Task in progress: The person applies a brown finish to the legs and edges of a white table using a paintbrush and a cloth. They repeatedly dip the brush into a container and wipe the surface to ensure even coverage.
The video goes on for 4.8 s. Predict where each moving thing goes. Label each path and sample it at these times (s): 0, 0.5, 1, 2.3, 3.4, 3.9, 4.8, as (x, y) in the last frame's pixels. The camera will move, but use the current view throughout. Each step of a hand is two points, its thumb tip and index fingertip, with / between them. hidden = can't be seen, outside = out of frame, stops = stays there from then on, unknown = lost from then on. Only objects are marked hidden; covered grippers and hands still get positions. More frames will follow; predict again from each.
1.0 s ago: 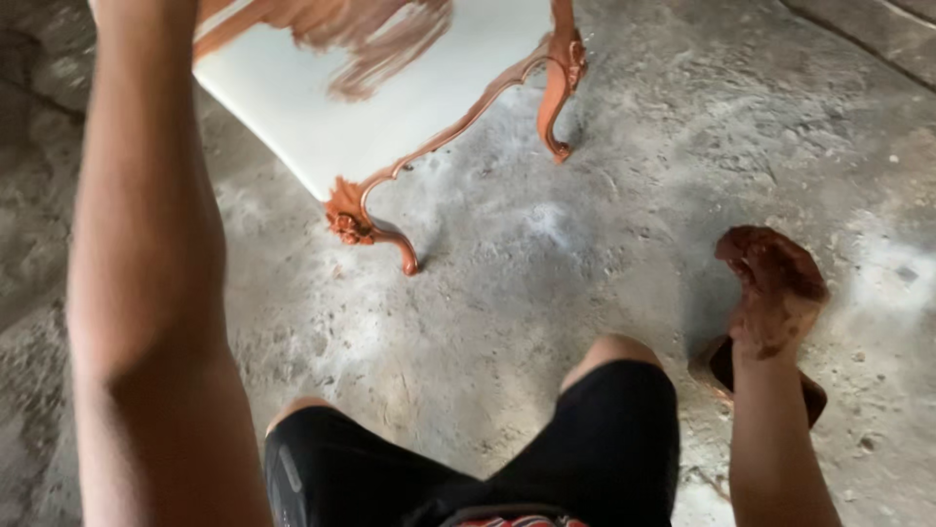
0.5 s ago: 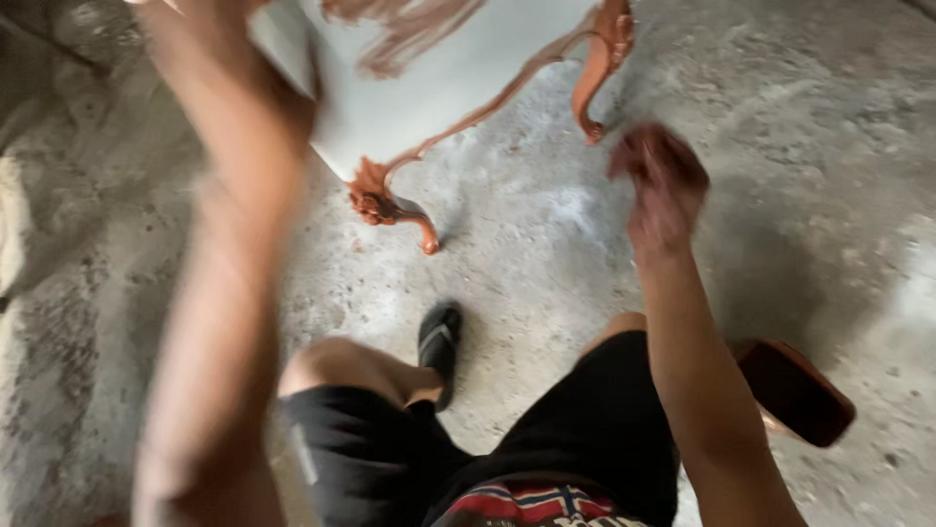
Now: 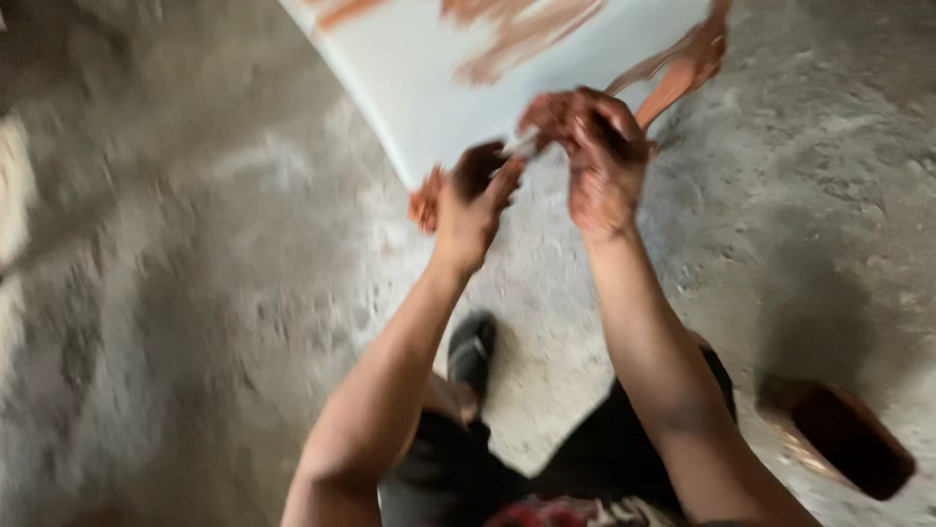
brown-stained cloth: (553, 120) (557, 178) (583, 190) (614, 209) (636, 219) (741, 292) (826, 416)
left hand: (517, 168)/(510, 155) (546, 178)/(542, 176) (558, 171)/(553, 160) (600, 170)/(581, 157) (626, 211)/(613, 197) (712, 284)/(685, 235) (632, 282)/(634, 237)
right hand: (583, 118)/(581, 104) (569, 197)/(586, 157) (622, 198)/(607, 187) (624, 205)/(629, 199) (668, 215)/(646, 212) (755, 300)/(750, 273) (822, 428)/(823, 424)

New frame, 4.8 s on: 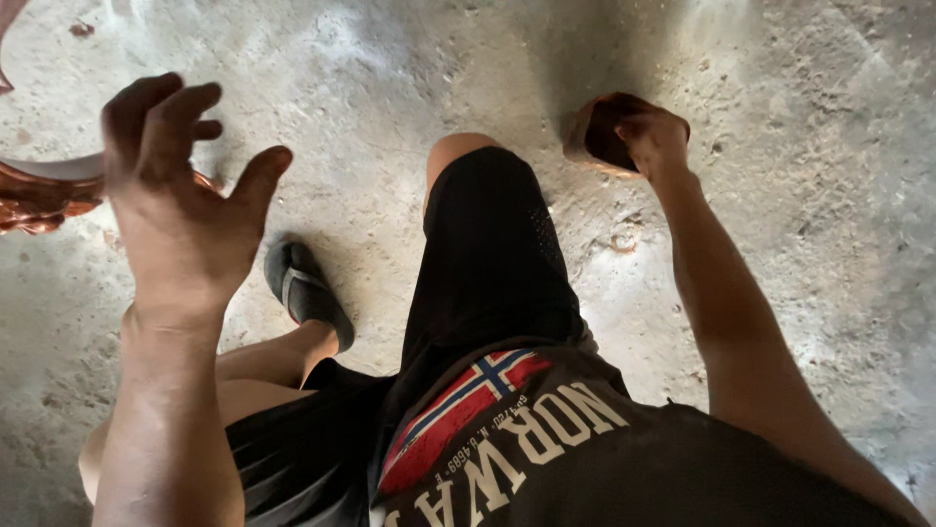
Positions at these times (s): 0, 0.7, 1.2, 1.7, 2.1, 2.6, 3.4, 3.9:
brown-stained cloth: (620, 120) (662, 133) (650, 130) (676, 97) outside outside outside outside
left hand: (289, 150)/(216, 93) (289, 175)/(228, 104) (285, 214)/(228, 148) (219, 285)/(147, 219) (200, 288)/(141, 241) (134, 326)/(60, 270) (148, 308)/(67, 251) (136, 301)/(55, 244)
right hand: (621, 134)/(622, 129) (648, 127)/(647, 121) (643, 130)/(640, 125) (692, 77)/(687, 79) outside outside outside outside

